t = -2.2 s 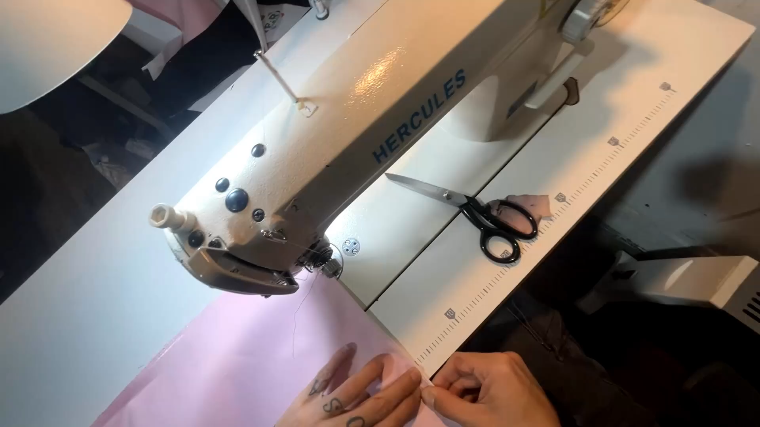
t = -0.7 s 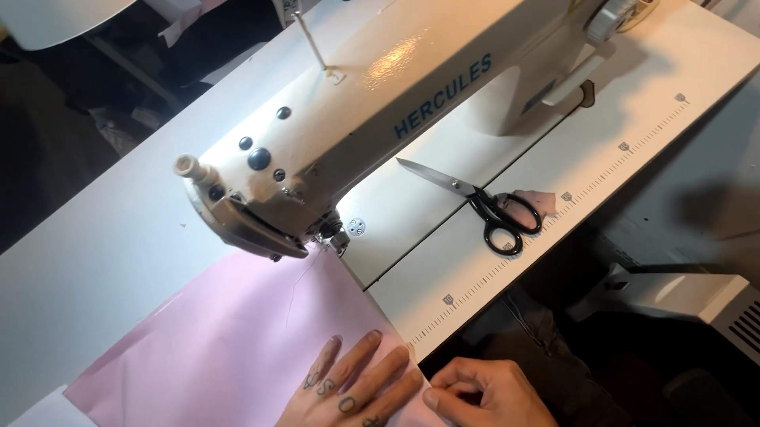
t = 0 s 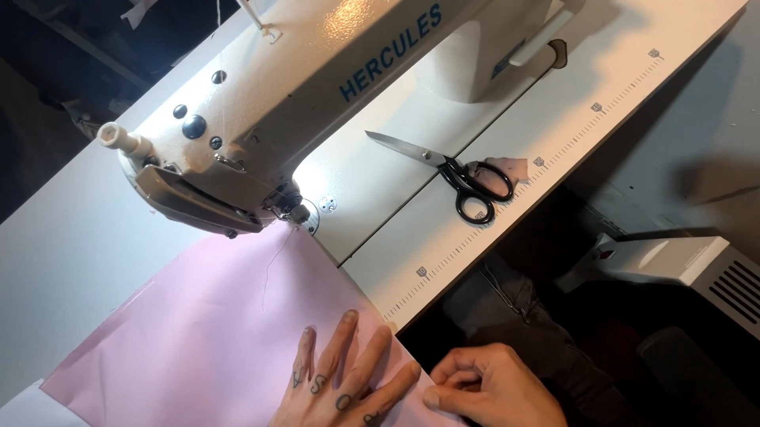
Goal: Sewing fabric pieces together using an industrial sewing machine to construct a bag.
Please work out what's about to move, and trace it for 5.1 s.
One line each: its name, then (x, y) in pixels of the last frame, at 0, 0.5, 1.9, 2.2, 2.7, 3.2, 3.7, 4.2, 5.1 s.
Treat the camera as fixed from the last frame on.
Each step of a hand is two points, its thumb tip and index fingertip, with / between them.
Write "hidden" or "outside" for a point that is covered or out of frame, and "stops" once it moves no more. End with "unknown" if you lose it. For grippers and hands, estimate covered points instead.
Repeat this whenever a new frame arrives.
pink fabric bag piece with white logo panel and black section: (220, 350) (220, 351) (233, 343) (232, 342) stops
left hand: (393, 397)/(408, 367) (405, 395)/(428, 368) (438, 401)/(437, 399) (437, 399)/(433, 395) (445, 402)/(432, 387) (455, 404)/(436, 391) (452, 418)/(438, 400) (457, 419)/(440, 403) (422, 377)/(421, 379)
right hand: (433, 394)/(432, 387) (437, 407)/(444, 392) (453, 426)/(462, 421) (453, 425)/(460, 420) (457, 415)/(450, 405) (455, 414)/(456, 406) (459, 422)/(460, 417) (462, 417)/(461, 415) (446, 405)/(439, 400)

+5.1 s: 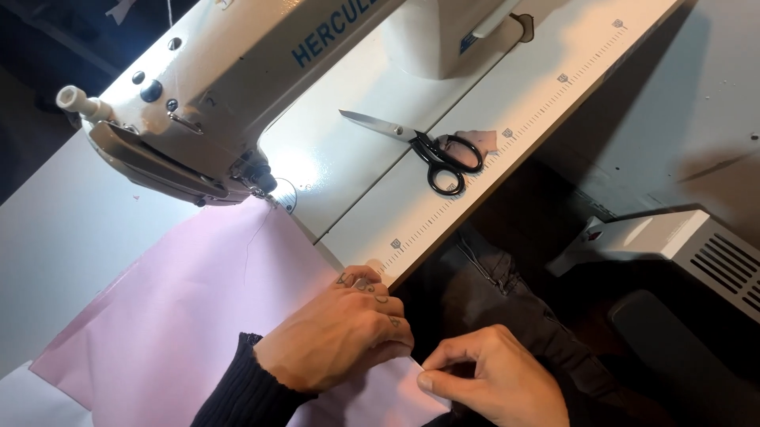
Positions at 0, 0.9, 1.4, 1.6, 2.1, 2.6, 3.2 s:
left hand: (398, 352)/(398, 355) (400, 356)/(393, 350) (400, 347)/(393, 346) (399, 344)/(396, 345) (399, 341)/(392, 339) (373, 321)/(382, 314) (357, 344)/(356, 345)
right hand: (425, 381)/(420, 378) (420, 367)/(421, 365) (421, 359)/(421, 357) (422, 360)/(426, 363) (417, 353)/(421, 355) (421, 355)/(423, 363) (408, 353)/(417, 360)

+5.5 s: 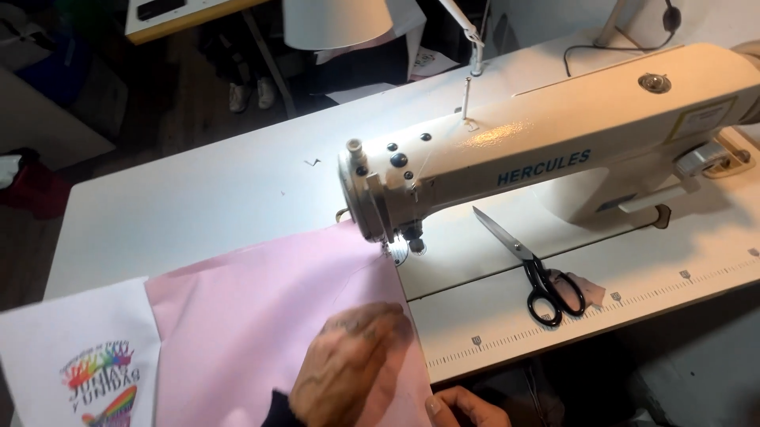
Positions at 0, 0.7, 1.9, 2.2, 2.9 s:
pink fabric bag piece with white logo panel and black section: (249, 356) (247, 384) (243, 372) (242, 356) (239, 339)
left hand: (397, 343)/(405, 311) (388, 316)/(390, 282) (383, 303)/(384, 269) (381, 283)/(382, 250) (369, 262)/(371, 234)
right hand: (432, 399)/(430, 409) (421, 420)/outside (434, 405)/(431, 412) (440, 389)/(436, 395) (432, 382)/(430, 392)

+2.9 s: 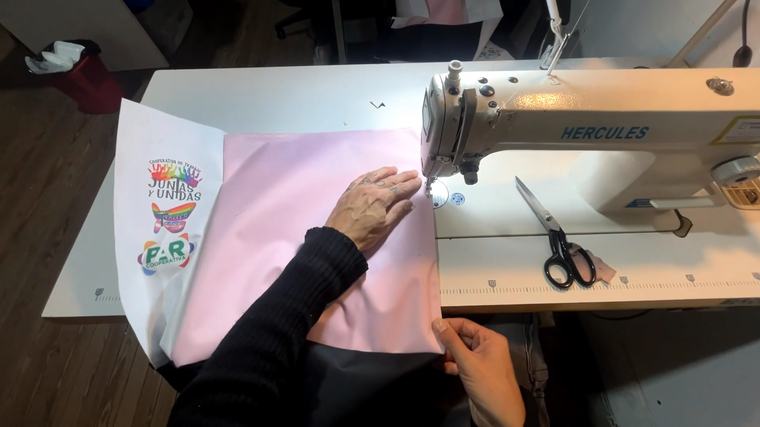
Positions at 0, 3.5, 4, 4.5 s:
pink fabric bag piece with white logo panel and black section: (279, 237) (279, 203) (279, 191) (297, 211)
left hand: (409, 202)/(415, 182) (400, 197)/(413, 193) (403, 182)/(415, 179) (348, 298)/(366, 261)

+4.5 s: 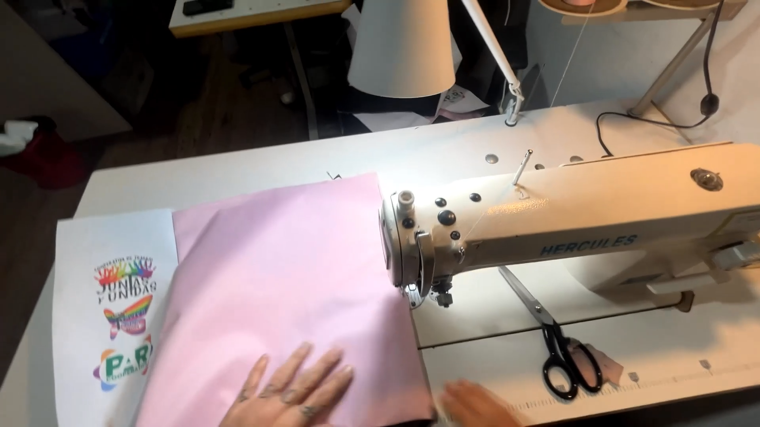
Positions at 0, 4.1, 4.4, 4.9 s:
pink fabric bag piece with white logo panel and black section: (255, 308) (248, 293) (259, 281) (256, 278)
left hand: (326, 406)/(343, 359) (381, 360)/(407, 345) (385, 372)/(404, 356) (380, 390)/(400, 371)
right hand: (457, 422)/(451, 398) outside (393, 426)/(395, 414) (369, 421)/(370, 418)

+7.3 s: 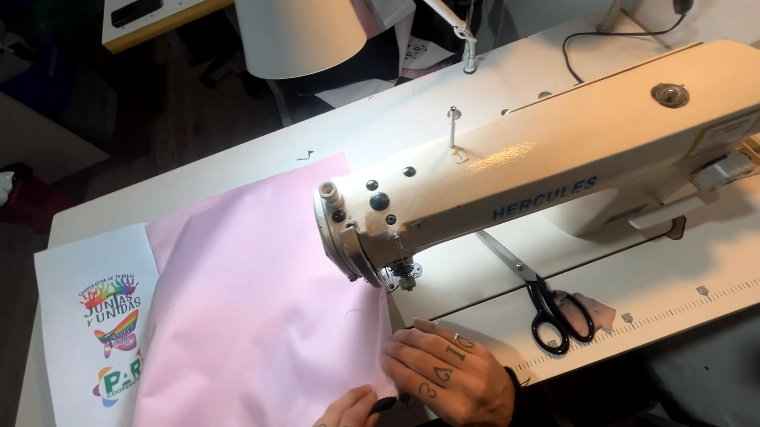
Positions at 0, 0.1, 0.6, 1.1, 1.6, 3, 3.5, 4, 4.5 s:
pink fabric bag piece with white logo panel and black section: (243, 314) (239, 319) (225, 321) (218, 326) (218, 332) (203, 307) (200, 278) (203, 257) (203, 262)
left hand: (374, 403)/(369, 397) (381, 408)/(376, 400) (352, 370)/(390, 326) (356, 340)/(383, 315) (368, 357)/(383, 316) (340, 321)/(368, 290) (333, 289)/(358, 263) (327, 267)/(352, 244) (325, 268)/(350, 243)
right hand: (399, 377)/(388, 356) (405, 382)/(393, 359) (434, 388)/(411, 366) (426, 395)/(413, 376) (431, 399)/(408, 382) (410, 390)/(393, 352) (397, 357)/(382, 316) (406, 362)/(386, 329) (416, 407)/(402, 372)

